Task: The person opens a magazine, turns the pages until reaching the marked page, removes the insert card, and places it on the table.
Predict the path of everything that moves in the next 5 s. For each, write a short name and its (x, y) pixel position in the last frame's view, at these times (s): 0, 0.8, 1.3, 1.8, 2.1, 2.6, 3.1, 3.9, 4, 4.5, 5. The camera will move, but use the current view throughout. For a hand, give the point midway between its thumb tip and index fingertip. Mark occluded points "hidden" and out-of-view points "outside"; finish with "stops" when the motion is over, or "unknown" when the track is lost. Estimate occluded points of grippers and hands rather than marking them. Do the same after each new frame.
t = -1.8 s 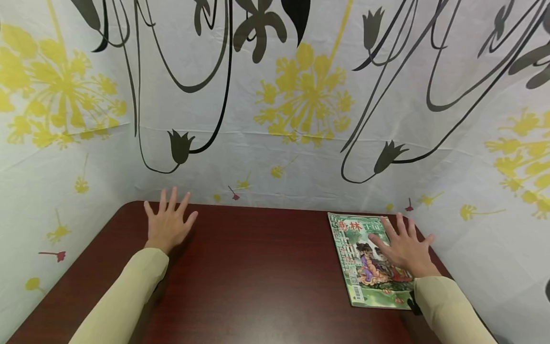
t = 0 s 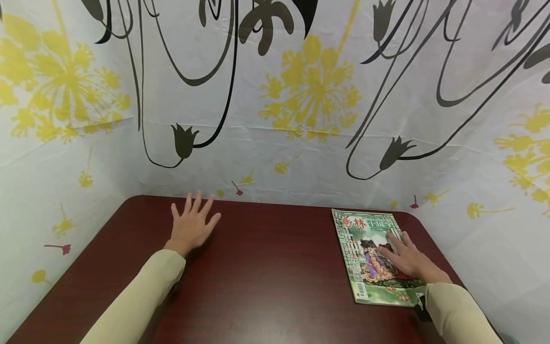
magazine with green illustrated cover: (379, 254) (378, 254) (369, 253) (356, 252) (347, 250) (337, 250) (325, 250) (312, 249) (310, 249) (301, 248) (294, 248)
left hand: (219, 205) (245, 215) (264, 222) (280, 230) (291, 237) (307, 244) unknown
right hand: (389, 241) (387, 247) (378, 246) (366, 244) (358, 243) (347, 241) (337, 241) (324, 241) (323, 241) (319, 245) (315, 248)

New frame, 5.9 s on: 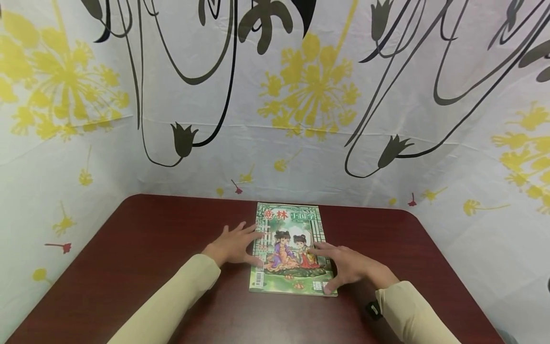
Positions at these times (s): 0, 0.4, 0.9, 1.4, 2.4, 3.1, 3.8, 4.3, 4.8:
left hand: (268, 249) (269, 249) (284, 256) (305, 278) (303, 281) (302, 277) (298, 268) (300, 256) (296, 252)
right hand: (321, 270) (324, 273) (324, 273) (324, 273) (323, 270) (323, 268) (340, 243) (336, 253) (334, 253)

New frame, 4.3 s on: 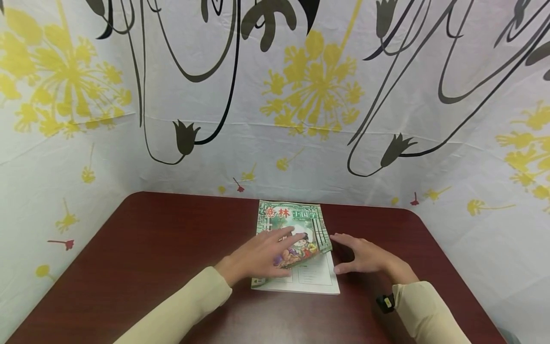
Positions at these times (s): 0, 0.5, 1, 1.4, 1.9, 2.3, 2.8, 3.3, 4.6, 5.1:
magazine with green illustrated cover: (292, 245) (293, 245) (292, 245) (292, 245) (282, 243) (272, 244) (267, 243) stops
left hand: (303, 255) (299, 251) (285, 249) (276, 253) (266, 250) (267, 248) (258, 252) (256, 253) (288, 254) (292, 263)
right hand: (338, 252) (336, 252) (328, 262) (327, 268) stops

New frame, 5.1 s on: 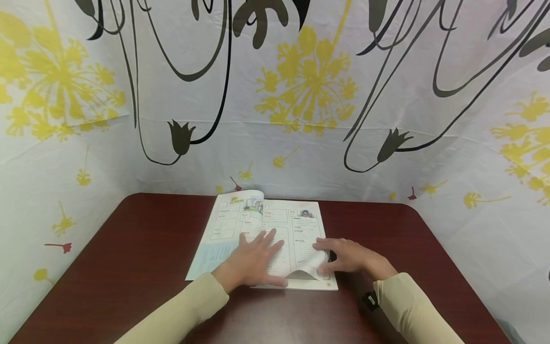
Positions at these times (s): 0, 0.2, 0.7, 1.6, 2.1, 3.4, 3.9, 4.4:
left hand: (290, 260) (288, 260) (286, 258) (286, 248) (281, 253) (271, 255) stops
right hand: (321, 259) (320, 258) (323, 253) (329, 245) (324, 266) stops

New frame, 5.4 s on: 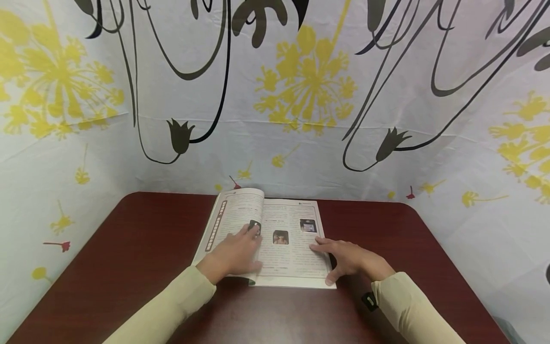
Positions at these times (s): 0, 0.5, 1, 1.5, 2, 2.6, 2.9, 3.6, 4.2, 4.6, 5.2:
left hand: (265, 250) (283, 249) (293, 264) (290, 264) (287, 255) (295, 253) (293, 248) (280, 258) (269, 259) (265, 261) (264, 258)
right hand: (324, 265) (323, 264) (320, 262) (318, 255) (320, 247) (333, 234) (330, 243) (322, 263) (322, 263) unknown

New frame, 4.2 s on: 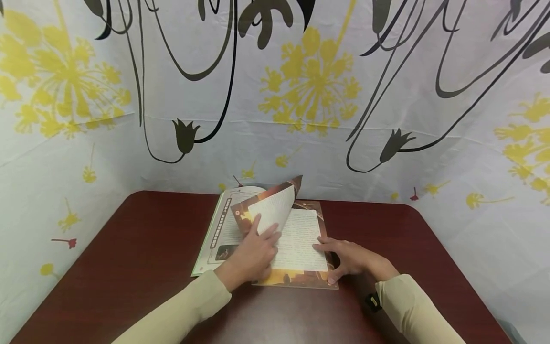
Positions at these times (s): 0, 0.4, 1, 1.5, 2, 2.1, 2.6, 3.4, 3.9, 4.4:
left hand: (272, 259) (269, 260) (267, 258) (266, 255) (273, 248) (278, 247) (295, 259) (293, 258) (292, 253) (292, 244)

